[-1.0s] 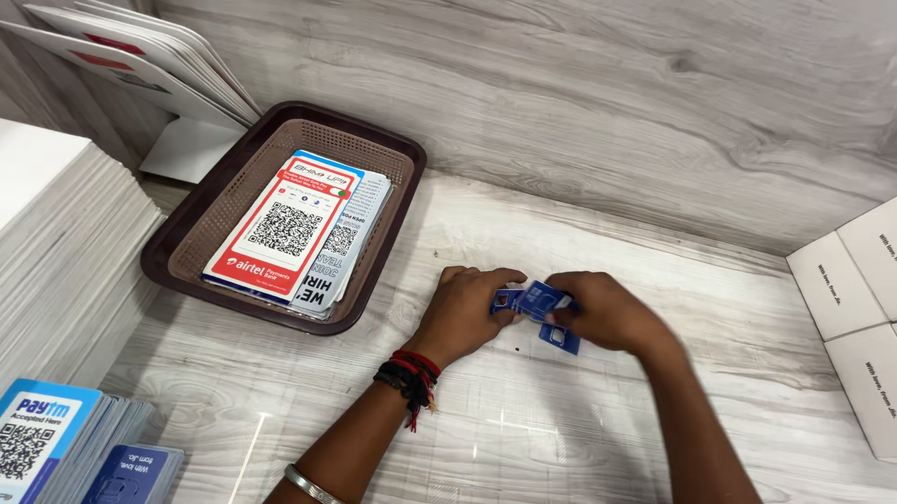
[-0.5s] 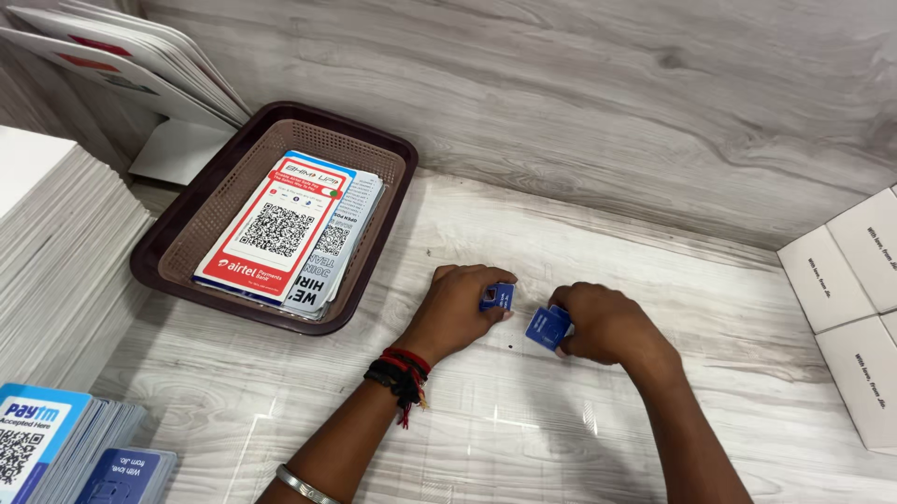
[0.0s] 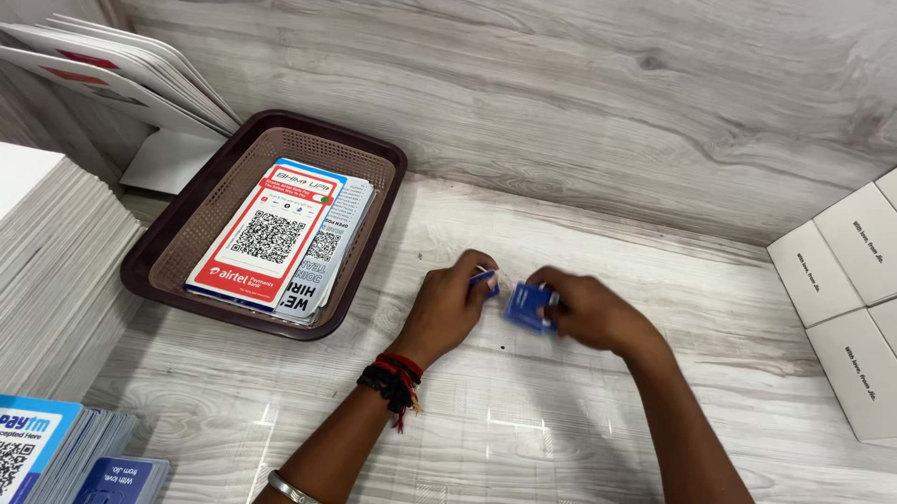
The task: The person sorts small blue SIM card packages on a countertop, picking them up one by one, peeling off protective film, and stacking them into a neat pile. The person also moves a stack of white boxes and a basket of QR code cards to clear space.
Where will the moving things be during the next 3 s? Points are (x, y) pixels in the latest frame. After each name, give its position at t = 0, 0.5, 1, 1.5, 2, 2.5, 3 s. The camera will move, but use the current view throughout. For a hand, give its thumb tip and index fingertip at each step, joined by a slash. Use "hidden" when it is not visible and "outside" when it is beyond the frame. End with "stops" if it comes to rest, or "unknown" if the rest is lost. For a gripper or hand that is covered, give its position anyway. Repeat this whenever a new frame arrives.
small stack of blue SIM card packs: (530, 304) (507, 257) (488, 261) (473, 279) (368, 316) (113, 494) (111, 494)
left hand: (492, 281)/(491, 264) (492, 253)/(511, 242) (483, 258)/(492, 223) (455, 262)/(482, 240) (387, 253)/(447, 230) (458, 258)/(490, 252) (455, 255)/(490, 256)
right hand: (544, 313)/(533, 287) (514, 262)/(517, 241) (497, 283)/(509, 249) (476, 321)/(479, 262) (367, 361)/(391, 278) outside/(136, 437) outside/(122, 437)

